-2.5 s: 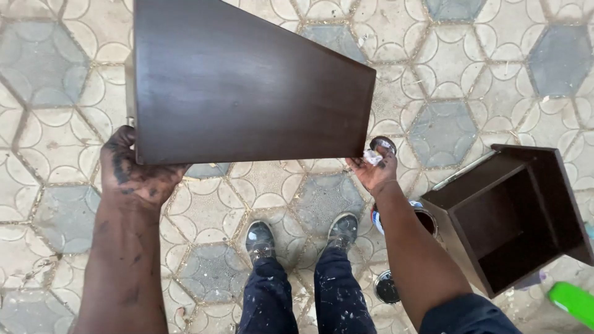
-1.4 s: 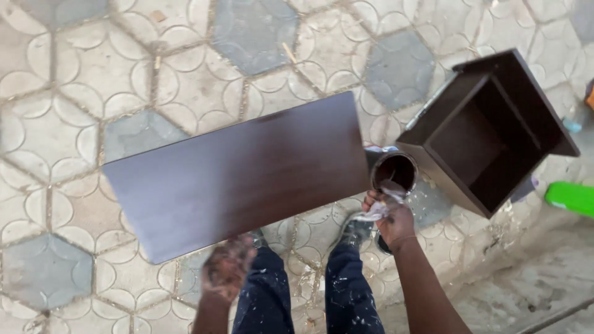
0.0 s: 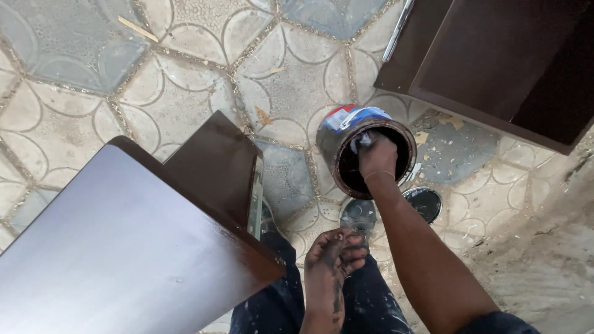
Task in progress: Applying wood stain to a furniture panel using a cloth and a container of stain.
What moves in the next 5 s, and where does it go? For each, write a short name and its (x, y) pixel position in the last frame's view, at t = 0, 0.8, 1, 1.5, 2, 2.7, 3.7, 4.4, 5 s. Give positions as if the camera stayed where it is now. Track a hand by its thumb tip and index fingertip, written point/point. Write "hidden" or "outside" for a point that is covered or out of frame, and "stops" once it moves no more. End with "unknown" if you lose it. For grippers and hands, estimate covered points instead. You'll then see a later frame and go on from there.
dark brown wooden drawer with long front panel: (148, 237) (148, 237) (148, 237) (148, 237) (148, 237) (126, 246) (134, 255) (131, 264) (128, 264)
stain-soaked white cloth pad: (363, 142) (354, 165) (359, 175) (368, 174) (347, 201) (336, 221) (233, 132) (196, 137) (192, 133)
left hand: (340, 232)/(352, 230) (346, 232)/(354, 227) (348, 231)/(353, 226) (350, 231)/(350, 226) (329, 257)/(314, 248) (232, 294)/(206, 306) (179, 224)/(147, 299) (188, 228)/(143, 292) (187, 229)/(140, 292)
right hand: (367, 142)/(365, 143) (357, 159)/(355, 147) (363, 165)/(362, 163) (375, 165)/(379, 170) (355, 185)/(348, 182) (325, 222)/(326, 204) (210, 114)/(223, 109) (158, 122)/(156, 135) (157, 118)/(157, 124)

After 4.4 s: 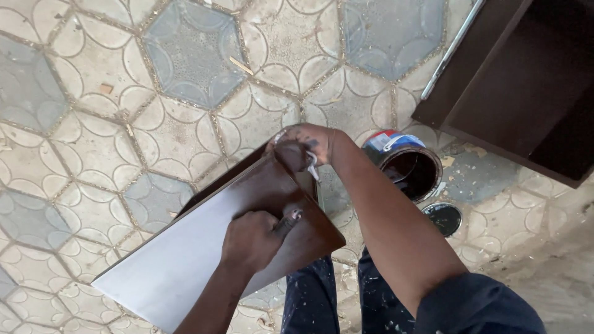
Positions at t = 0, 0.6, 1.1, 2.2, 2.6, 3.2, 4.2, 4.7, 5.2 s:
dark brown wooden drawer with long front panel: (227, 237) (227, 236) (227, 237) (237, 228) (240, 230) (224, 236) (240, 254) stops
stain-soaked white cloth pad: (297, 156) (293, 153) (277, 152) (309, 157) (310, 159) (301, 161) (443, 175) (397, 201) (360, 248)
open stain can with blue and red label: (406, 167) (406, 167) (406, 167) (406, 167) (406, 167) (406, 167) (400, 179) (364, 223) (345, 245)
left hand: (300, 213)/(268, 248) (299, 213)/(266, 248) (302, 212)/(272, 246) (291, 196)/(292, 243) (294, 195)/(290, 244) (277, 191)/(287, 239) (393, 192)/(374, 180) (346, 245)/(341, 237) (340, 308)/(346, 293)
right hand: (277, 145)/(272, 152) (275, 142)/(271, 145) (271, 146)/(260, 149) (304, 159)/(310, 163) (316, 161)/(307, 160) (295, 167)/(299, 160) (466, 168)/(460, 166) (401, 198)/(408, 191) (358, 246)/(368, 235)

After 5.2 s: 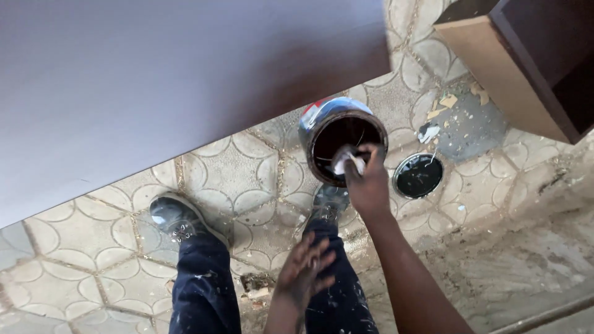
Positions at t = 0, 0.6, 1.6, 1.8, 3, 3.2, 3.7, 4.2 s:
dark brown wooden drawer with long front panel: (176, 74) (176, 74) (176, 74) (176, 74) (176, 74) (176, 74) (174, 121) (139, 132)
stain-soaked white cloth pad: (348, 162) (345, 130) (343, 153) (340, 159) (269, 253) (218, 220) (275, 169) (347, 119)
left hand: (306, 243)/(311, 230) (303, 238)/(301, 220) (261, 220)/(268, 202) (225, 205)/(230, 188) (200, 276)/(220, 268) (44, 191)/(88, 249) outside/(49, 237) outside/(16, 233)
right hand: (349, 157)/(361, 148) (350, 136)/(349, 128) (343, 140)/(337, 143) (339, 142)/(333, 148) (289, 265)/(271, 219) (205, 228)/(218, 205) (268, 177)/(272, 168) (384, 144)/(384, 132)

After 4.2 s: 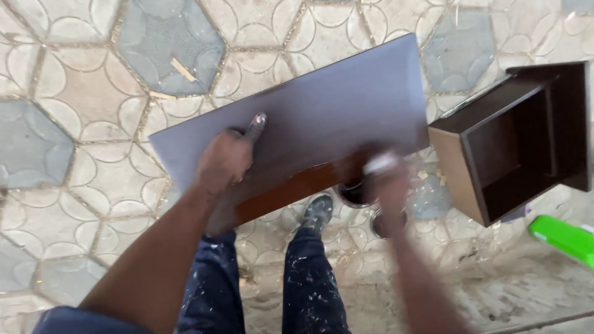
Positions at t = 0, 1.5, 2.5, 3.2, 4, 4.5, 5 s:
dark brown wooden drawer with long front panel: (302, 132) (310, 130) (314, 132) (304, 142) stops
stain-soaked white cloth pad: (376, 165) hidden (211, 258) (363, 177) (363, 191) (361, 189) (365, 213)
left hand: (257, 128)/(257, 161) (260, 118)/(256, 153) (248, 127)/(247, 156) (346, 238)/(349, 223) (350, 239)/(353, 228) (343, 243)/(347, 236) (317, 260)/(324, 258)
right hand: (394, 188)/(398, 181) (200, 238)/(206, 236) (205, 267)/(220, 245) (361, 177)/(363, 175) (367, 181)/(366, 179) (361, 176)/(359, 181) (375, 209)/(362, 199)

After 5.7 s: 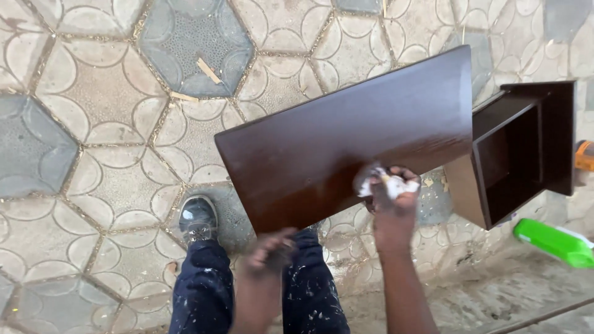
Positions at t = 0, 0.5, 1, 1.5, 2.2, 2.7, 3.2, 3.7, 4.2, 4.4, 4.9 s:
dark brown wooden drawer with long front panel: (348, 144) (348, 144) (338, 148) (354, 141) (352, 144) (348, 142) (356, 132) (350, 145) stops
stain-soaked white cloth pad: (382, 183) (389, 156) (480, 119) (236, 217) (384, 151) (385, 135) (266, 176) (372, 239) (379, 186) (380, 189) (380, 196)
left hand: (292, 250)/(297, 234) (243, 193)/(239, 216) (243, 158)/(240, 168) (230, 149)/(230, 156) (223, 140)/(220, 148) (218, 137)/(219, 149) (232, 145)/(221, 144) (320, 234)/(316, 253) (394, 242)/(388, 230) (384, 246)/(379, 237) (369, 261)/(370, 248)
right hand: (371, 179)/(386, 169) (381, 162)/(377, 150) (462, 123)/(468, 123) (237, 217)/(243, 205) (385, 150)/(387, 144) (389, 138)/(390, 125) (277, 173)/(272, 177) (362, 235)/(375, 232) (379, 185)/(376, 184) (380, 185)/(375, 183) (384, 189)/(381, 189)

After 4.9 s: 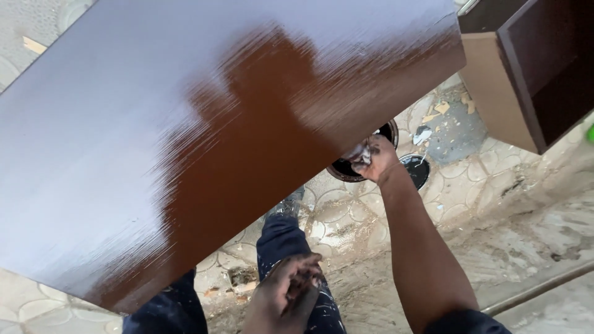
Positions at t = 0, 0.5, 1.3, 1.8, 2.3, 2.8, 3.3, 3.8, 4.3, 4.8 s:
dark brown wooden drawer with long front panel: (223, 130) (223, 130) (181, 149) (108, 168) (83, 169) outside outside outside outside outside
stain-soaked white cloth pad: (363, 154) (360, 161) (231, 99) (238, 32) outside (75, 283) outside (80, 122) outside outside
left hand: (317, 286)/(323, 261) (300, 276)/(313, 255) outside outside outside unknown
right hand: (368, 142)/(362, 145) (356, 142)/(358, 145) (192, 96)/(220, 85) (222, 56)/(213, 32) outside (75, 265)/(90, 279) outside/(388, 16) (88, 128)/(77, 122) outside (27, 187)/outside

